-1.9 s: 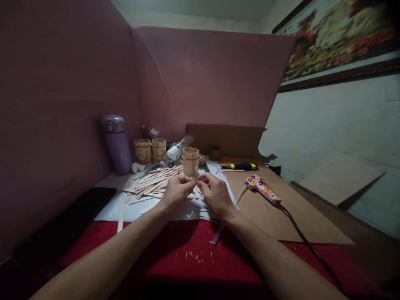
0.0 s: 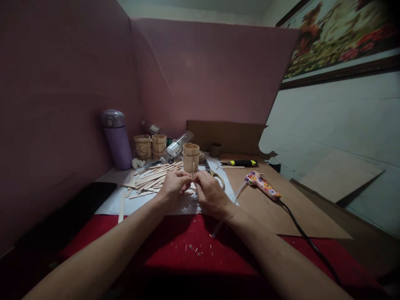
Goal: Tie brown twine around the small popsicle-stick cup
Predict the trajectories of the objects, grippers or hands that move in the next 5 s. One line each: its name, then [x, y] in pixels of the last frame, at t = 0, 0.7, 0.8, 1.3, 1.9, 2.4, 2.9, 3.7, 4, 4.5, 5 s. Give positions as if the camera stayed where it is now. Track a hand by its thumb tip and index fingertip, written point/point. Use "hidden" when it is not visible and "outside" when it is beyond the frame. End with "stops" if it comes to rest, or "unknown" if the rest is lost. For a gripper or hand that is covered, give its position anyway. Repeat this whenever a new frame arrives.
left hand: [196, 179]/[194, 179] [196, 180]/[194, 178] [196, 180]/[194, 179] [200, 179]/[196, 179] [200, 179]/[197, 180] [202, 180]/[199, 184] [200, 182]/[200, 188] [199, 185]/[198, 190] [201, 184]/[197, 190] [201, 180]/[197, 183] [200, 181]/[199, 181]
right hand: [197, 184]/[193, 186] [198, 181]/[195, 184] [198, 181]/[196, 184] [199, 176]/[198, 180] [200, 174]/[200, 178] [199, 174]/[200, 180] [196, 176]/[198, 181] [197, 175]/[199, 180] [195, 181]/[196, 185] [204, 178]/[200, 180] [204, 181]/[201, 181]

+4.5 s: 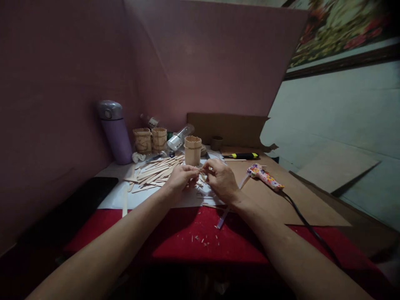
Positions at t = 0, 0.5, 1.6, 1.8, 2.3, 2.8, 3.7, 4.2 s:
right hand: [207, 171]/[204, 173] [207, 174]/[205, 174] [207, 173]/[206, 176] [206, 173]/[205, 177] [209, 179]/[207, 180] [201, 169]/[198, 175] [205, 170]/[200, 172] [207, 169]/[202, 169]

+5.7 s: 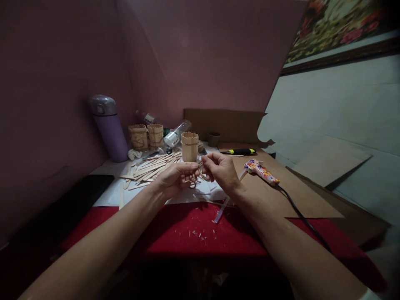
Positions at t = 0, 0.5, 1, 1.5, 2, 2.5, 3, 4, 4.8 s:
brown twine: [201, 169] [190, 169] [186, 166] [185, 166] [185, 166] [185, 169] [185, 169] [194, 166] [194, 168]
left hand: [200, 167]/[199, 169] [188, 157]/[187, 156] [177, 152]/[175, 152] [173, 151]/[171, 152] [173, 152]/[170, 152] [175, 152]/[169, 152] [174, 152]/[170, 150] [196, 163]/[191, 166] [199, 165]/[191, 168]
right hand: [201, 155]/[203, 163] [191, 166]/[194, 170] [189, 171]/[193, 176] [190, 175]/[191, 176] [190, 178]/[191, 178] [187, 182]/[191, 185] [189, 181]/[191, 183] [202, 163]/[194, 162] [200, 166]/[198, 168]

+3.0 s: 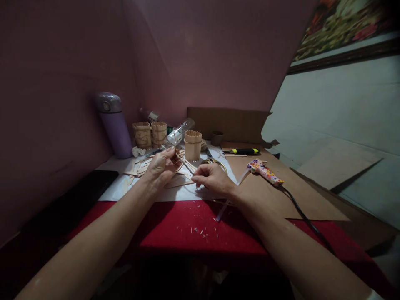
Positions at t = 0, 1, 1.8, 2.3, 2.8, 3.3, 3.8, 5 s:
brown twine: [188, 167] [197, 164] [197, 166] [197, 167] [192, 191] [192, 190] [191, 191] [199, 172]
left hand: [177, 149]/[174, 147] [200, 161]/[195, 164] [202, 162]/[194, 165] [202, 165]/[196, 166] [204, 167]/[197, 167] [204, 166]/[198, 166] stops
right hand: [191, 178]/[193, 181] [205, 161]/[198, 159] [203, 164]/[201, 166] [197, 168]/[199, 172] [198, 165]/[201, 171] [200, 161]/[203, 168] stops

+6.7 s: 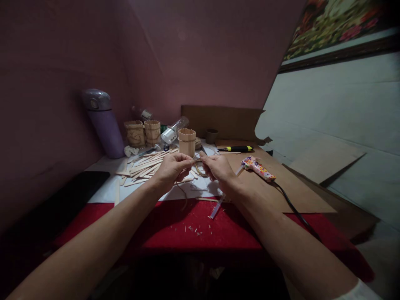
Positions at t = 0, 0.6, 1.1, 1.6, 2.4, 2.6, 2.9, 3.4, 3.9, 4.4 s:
brown twine: [196, 167] [199, 169] [184, 197] [182, 197] stops
left hand: [198, 161]/[192, 165] [202, 170]/[197, 174] [200, 171]/[191, 175] [198, 169]/[191, 172] [194, 172]/[193, 173] [193, 174]/[193, 173] [192, 175]/[193, 173] [193, 174]/[193, 174] [193, 174]/[193, 174] [195, 172]/[193, 173]
right hand: [199, 151]/[205, 168] [200, 153]/[205, 168] [193, 159]/[194, 167] [194, 162]/[199, 168] stops

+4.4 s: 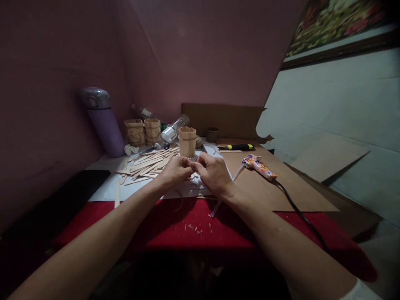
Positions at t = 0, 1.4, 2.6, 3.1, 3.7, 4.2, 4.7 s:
left hand: [196, 170]/[193, 172] [193, 162]/[189, 166] [193, 161]/[183, 164] [193, 161]/[185, 164] [195, 164]/[189, 166] stops
right hand: [193, 162]/[198, 170] [194, 161]/[196, 164] [194, 165]/[195, 156] [193, 163]/[194, 164] stops

